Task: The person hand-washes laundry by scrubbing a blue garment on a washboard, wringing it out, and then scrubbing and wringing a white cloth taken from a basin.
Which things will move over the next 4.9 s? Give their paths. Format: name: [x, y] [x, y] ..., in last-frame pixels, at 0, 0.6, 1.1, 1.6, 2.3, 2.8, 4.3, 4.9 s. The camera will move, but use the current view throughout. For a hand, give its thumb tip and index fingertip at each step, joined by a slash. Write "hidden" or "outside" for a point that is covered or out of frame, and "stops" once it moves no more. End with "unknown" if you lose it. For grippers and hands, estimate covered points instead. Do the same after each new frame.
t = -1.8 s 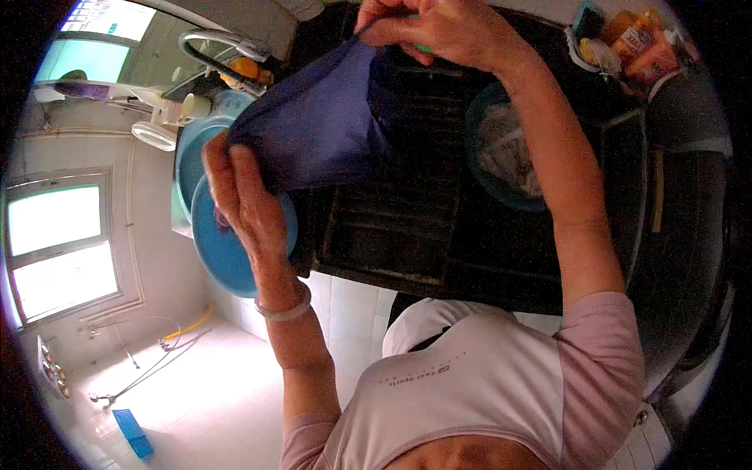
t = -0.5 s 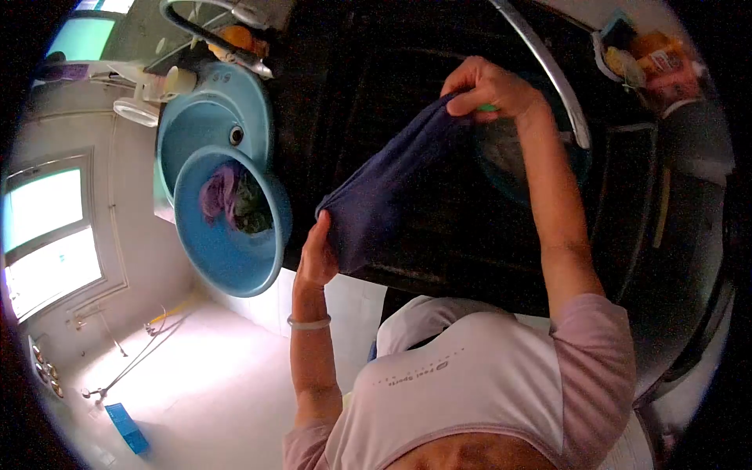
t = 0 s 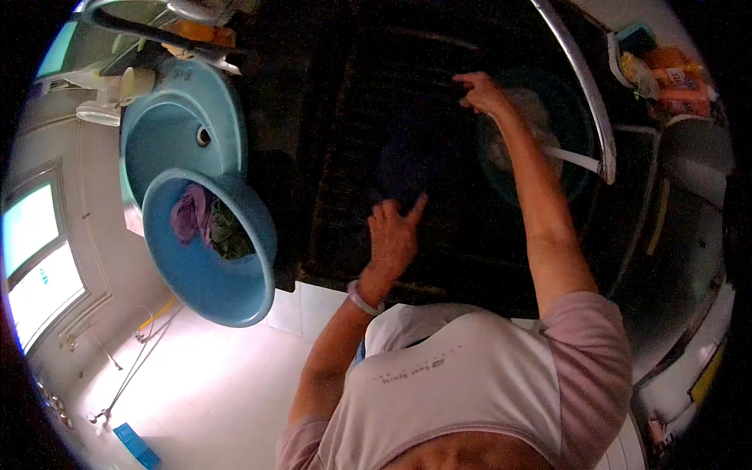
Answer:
dark blue garment: [417, 153] [415, 162] [428, 133] [420, 179] [426, 139] [431, 164] [425, 157] [416, 178]
left hand: [410, 225]/[418, 197] [405, 223]/[418, 196] [415, 234]/[425, 212] [415, 238]/[429, 221] [418, 233]/[417, 224] [422, 220]/[424, 216] [399, 257]/[400, 249] [402, 249]/[399, 246]
right hand: [455, 94]/[453, 88] [417, 108]/[418, 109] [402, 143]/[403, 142] [407, 143]/[410, 141] [406, 158]/[402, 157] [414, 111]/[417, 109] [396, 169]/[399, 165] [422, 111]/[426, 123]

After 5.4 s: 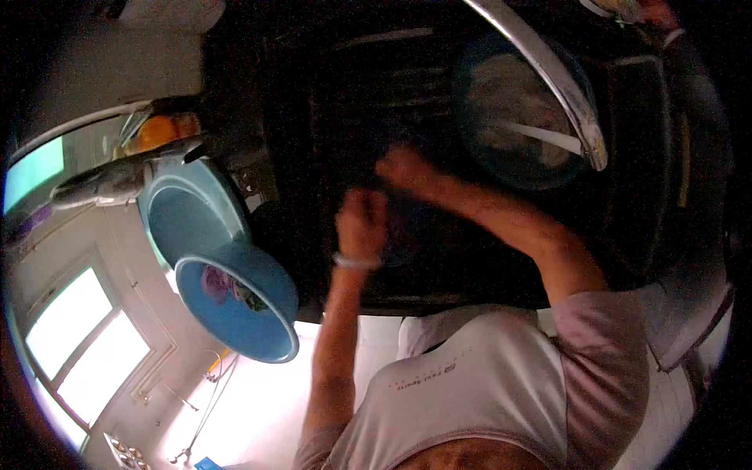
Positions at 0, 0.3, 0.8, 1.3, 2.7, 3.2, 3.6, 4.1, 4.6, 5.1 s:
dark blue garment: [402, 211] [401, 208] [397, 178] [400, 180] [387, 157] [390, 184] [382, 172] [383, 184] [389, 174] [414, 217]
left hand: [385, 206]/[376, 201] [409, 144]/[404, 120] [346, 160]/[346, 174] [402, 248]/[386, 244] [408, 216]/[372, 204] [416, 228]/[383, 205] [412, 202]/[375, 182] unknown
right hand: [384, 167]/[390, 170] [382, 198]/[387, 196] [435, 133]/[434, 127] [375, 125]/[381, 126] [471, 137]/[475, 125] [367, 130]/[370, 120] [358, 108]/[370, 104] [365, 124]/[375, 117] [369, 110]/[385, 111] [413, 124]/[421, 127]

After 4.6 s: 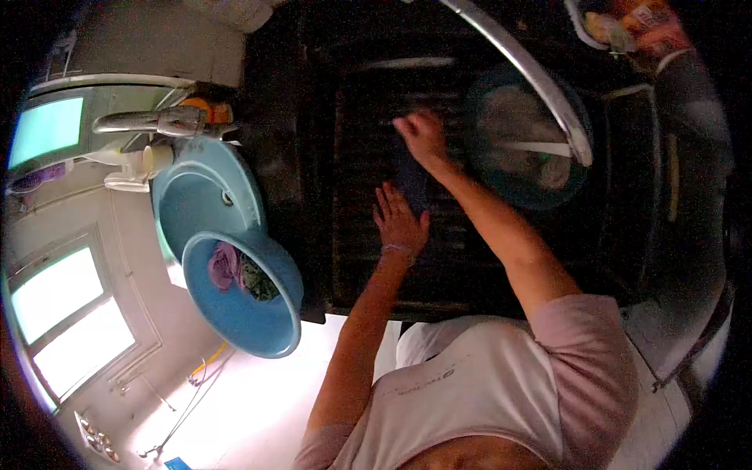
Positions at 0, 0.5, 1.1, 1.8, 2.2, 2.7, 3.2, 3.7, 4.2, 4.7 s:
dark blue garment: [411, 176] [439, 201] [467, 228] [467, 228] [414, 178] [429, 211] [407, 180] [420, 150] [419, 183] [420, 186]
left hand: [424, 211]/[393, 189] [415, 163]/[380, 141] [354, 82]/[329, 84] [428, 97]/[415, 79] [408, 206]/[382, 191] [421, 209]/[390, 184] [420, 203]/[399, 183] [417, 199]/[408, 164] [440, 242]/[430, 208] [433, 223]/[401, 199]
right hand: [396, 122]/[409, 125] [435, 136]/[440, 141] [367, 255]/[344, 252] [380, 265]/[362, 254] [449, 170]/[450, 166] [393, 169]/[402, 164] [388, 136]/[394, 131] [438, 137]/[449, 138] [397, 132]/[404, 118] [395, 131]/[405, 130]

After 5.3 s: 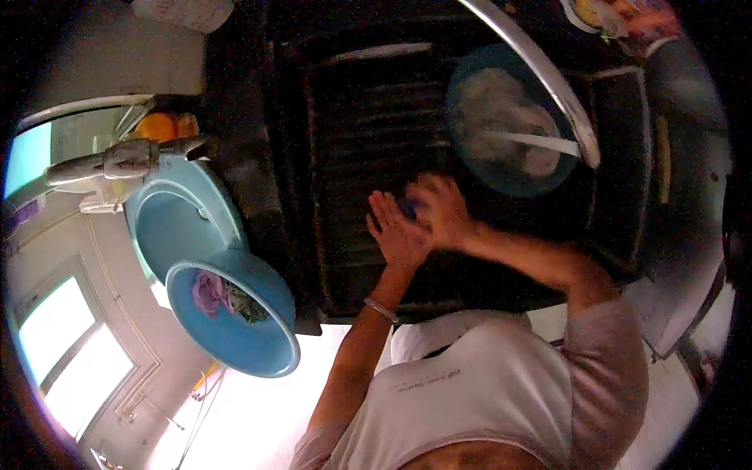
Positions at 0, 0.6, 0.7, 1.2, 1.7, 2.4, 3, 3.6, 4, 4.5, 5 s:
dark blue garment: [409, 209] [409, 197] [402, 176] [393, 162] [399, 221] [398, 185] [400, 195] [396, 195] [408, 214] stops
long chrome faucet spout: [541, 65] [541, 65] [541, 65] [426, 68] [421, 39] stops
left hand: [423, 221]/[388, 196] [424, 215]/[387, 192] [422, 214]/[384, 191] [411, 215]/[377, 192] [410, 221]/[378, 193] [418, 215]/[375, 186] unknown
right hand: [416, 218]/[417, 199] [385, 146]/[391, 142] [363, 96]/[374, 93] [482, 167]/[479, 161] [398, 230]/[399, 211] [364, 128]/[376, 111] [392, 211]/[401, 192] [388, 196]/[399, 188] [403, 244]/[408, 228] [405, 238]/[410, 220] [403, 242]/[405, 222]

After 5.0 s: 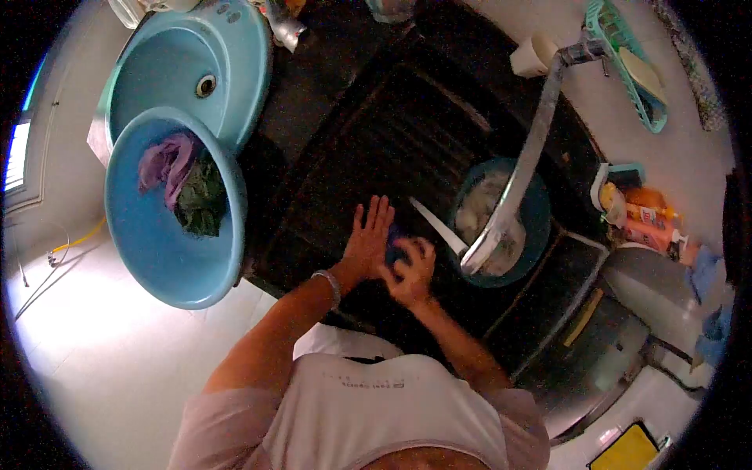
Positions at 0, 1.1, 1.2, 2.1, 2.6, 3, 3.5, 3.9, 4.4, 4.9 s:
dark blue garment: [395, 244] [399, 228] [402, 216] [400, 227] [398, 234] [391, 235] [402, 203] [403, 231] [394, 235] [392, 233]
right hand: [384, 265]/[397, 252] [400, 188]/[410, 187] [412, 161]/[425, 159] [398, 189]/[410, 190] [396, 190]/[406, 190] [381, 253]/[395, 252] [442, 150]/[449, 142] [395, 240]/[402, 231] [387, 241]/[397, 235] [393, 226]/[404, 228]

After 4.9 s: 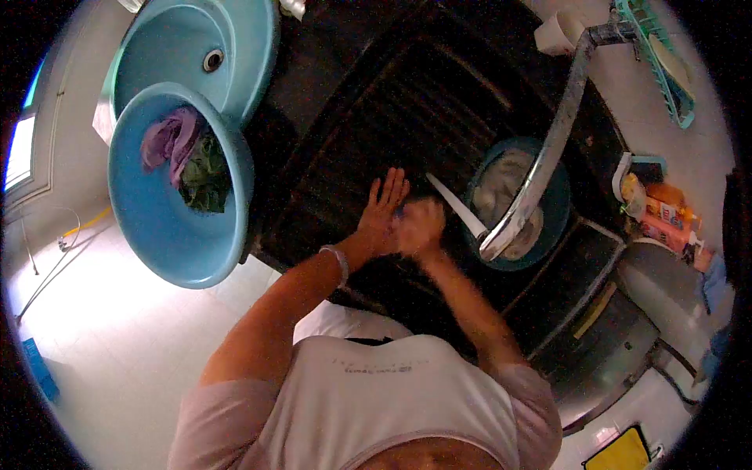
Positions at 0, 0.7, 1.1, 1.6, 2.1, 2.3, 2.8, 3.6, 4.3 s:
dark blue garment: [405, 209] [417, 193] [414, 186] [417, 188] [417, 191] [419, 194] [420, 202] [421, 192] [419, 181]
right hand: [407, 202]/[418, 205] [426, 134]/[440, 137] [425, 140]/[437, 137] [424, 139]/[435, 140] [427, 134]/[439, 136] [414, 207]/[423, 201] [411, 201]/[423, 197] [429, 127]/[440, 138] [420, 193]/[430, 188]

